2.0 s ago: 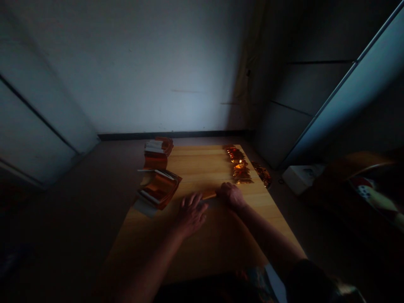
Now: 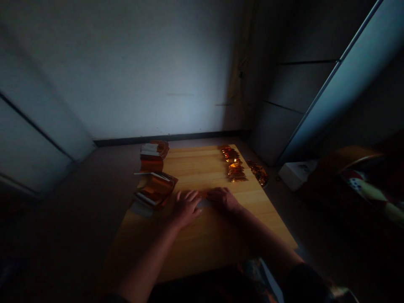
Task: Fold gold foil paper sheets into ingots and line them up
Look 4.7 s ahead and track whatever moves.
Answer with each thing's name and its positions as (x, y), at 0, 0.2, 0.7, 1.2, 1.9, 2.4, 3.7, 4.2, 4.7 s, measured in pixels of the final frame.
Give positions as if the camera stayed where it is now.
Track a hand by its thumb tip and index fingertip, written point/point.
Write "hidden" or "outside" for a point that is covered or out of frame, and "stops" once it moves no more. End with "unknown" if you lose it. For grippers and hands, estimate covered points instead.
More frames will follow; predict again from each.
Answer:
left hand: (199, 208)/(202, 199) (201, 207)/(202, 201) (202, 202)/(202, 203) (197, 208)/(202, 204) (199, 213)/(206, 204) (199, 213)/(205, 207) (198, 215)/(204, 208) stops

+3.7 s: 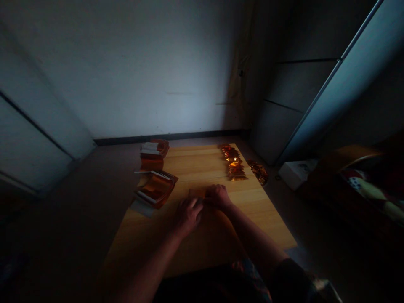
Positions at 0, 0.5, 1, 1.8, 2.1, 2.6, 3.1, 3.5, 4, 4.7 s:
left hand: (197, 213)/(204, 207) (198, 213)/(204, 206) (197, 211)/(202, 207) (196, 203)/(202, 200) (195, 206)/(201, 202) (194, 207)/(203, 199) (195, 208)/(200, 206) (193, 208)/(199, 204) (193, 209)/(198, 208) (190, 213)/(201, 206)

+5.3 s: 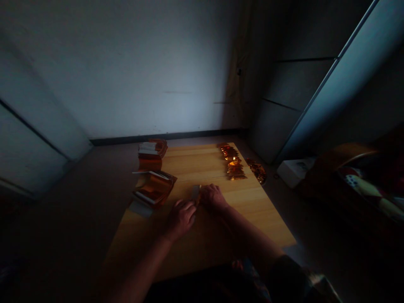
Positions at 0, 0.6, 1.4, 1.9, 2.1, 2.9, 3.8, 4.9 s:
left hand: (192, 214)/(198, 211) (194, 214)/(200, 208) (194, 214)/(200, 207) (194, 213)/(200, 207) (195, 209)/(197, 207) (191, 198)/(191, 201) (193, 203)/(194, 205) (194, 208)/(198, 204)
right hand: (201, 197)/(201, 194) (202, 198)/(201, 196) (205, 197)/(203, 196) (205, 198)/(203, 195) (205, 195)/(202, 195) (204, 203)/(206, 205) (204, 202)/(206, 203) (204, 200)/(204, 200)

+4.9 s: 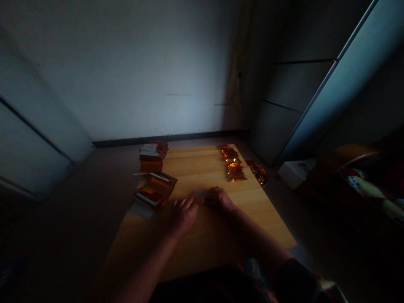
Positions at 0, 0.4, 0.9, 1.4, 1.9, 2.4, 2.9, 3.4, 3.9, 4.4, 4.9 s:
left hand: (194, 209)/(199, 205) (194, 210)/(199, 206) (194, 210)/(199, 205) (195, 211)/(201, 204) (194, 212)/(201, 204) (194, 205)/(196, 206) (194, 200)/(197, 202) (195, 200)/(199, 200) (196, 204)/(200, 192) stops
right hand: (204, 202)/(205, 201) (203, 198)/(206, 197) (203, 198)/(206, 196) (204, 198)/(206, 196) (206, 197)/(205, 195) (205, 199)/(203, 198) (204, 211)/(201, 210) (203, 207)/(202, 205) (201, 204)/(198, 205) (201, 204)/(200, 205) (201, 201)/(202, 201)

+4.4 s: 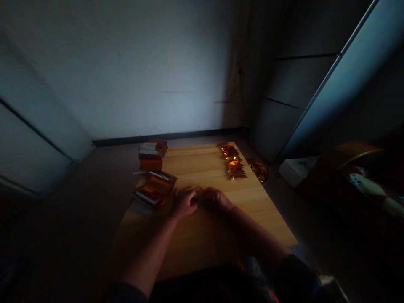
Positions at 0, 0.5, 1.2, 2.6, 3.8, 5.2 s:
right hand: (202, 202)/(200, 203) (201, 199)/(202, 199) (202, 199)/(202, 197) (202, 195)/(204, 193) (201, 205)/(201, 204) (211, 194)/(209, 194)

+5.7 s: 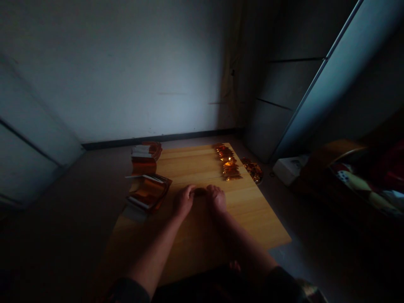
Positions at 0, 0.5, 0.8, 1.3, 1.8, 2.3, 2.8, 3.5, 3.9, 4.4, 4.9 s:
left hand: (191, 193)/(196, 187) (193, 191)/(195, 187) (193, 191)/(195, 188) (193, 192)/(197, 189) (191, 194)/(196, 194) (194, 196)/(201, 195) (198, 198)/(203, 198) (196, 199)/(202, 197) stops

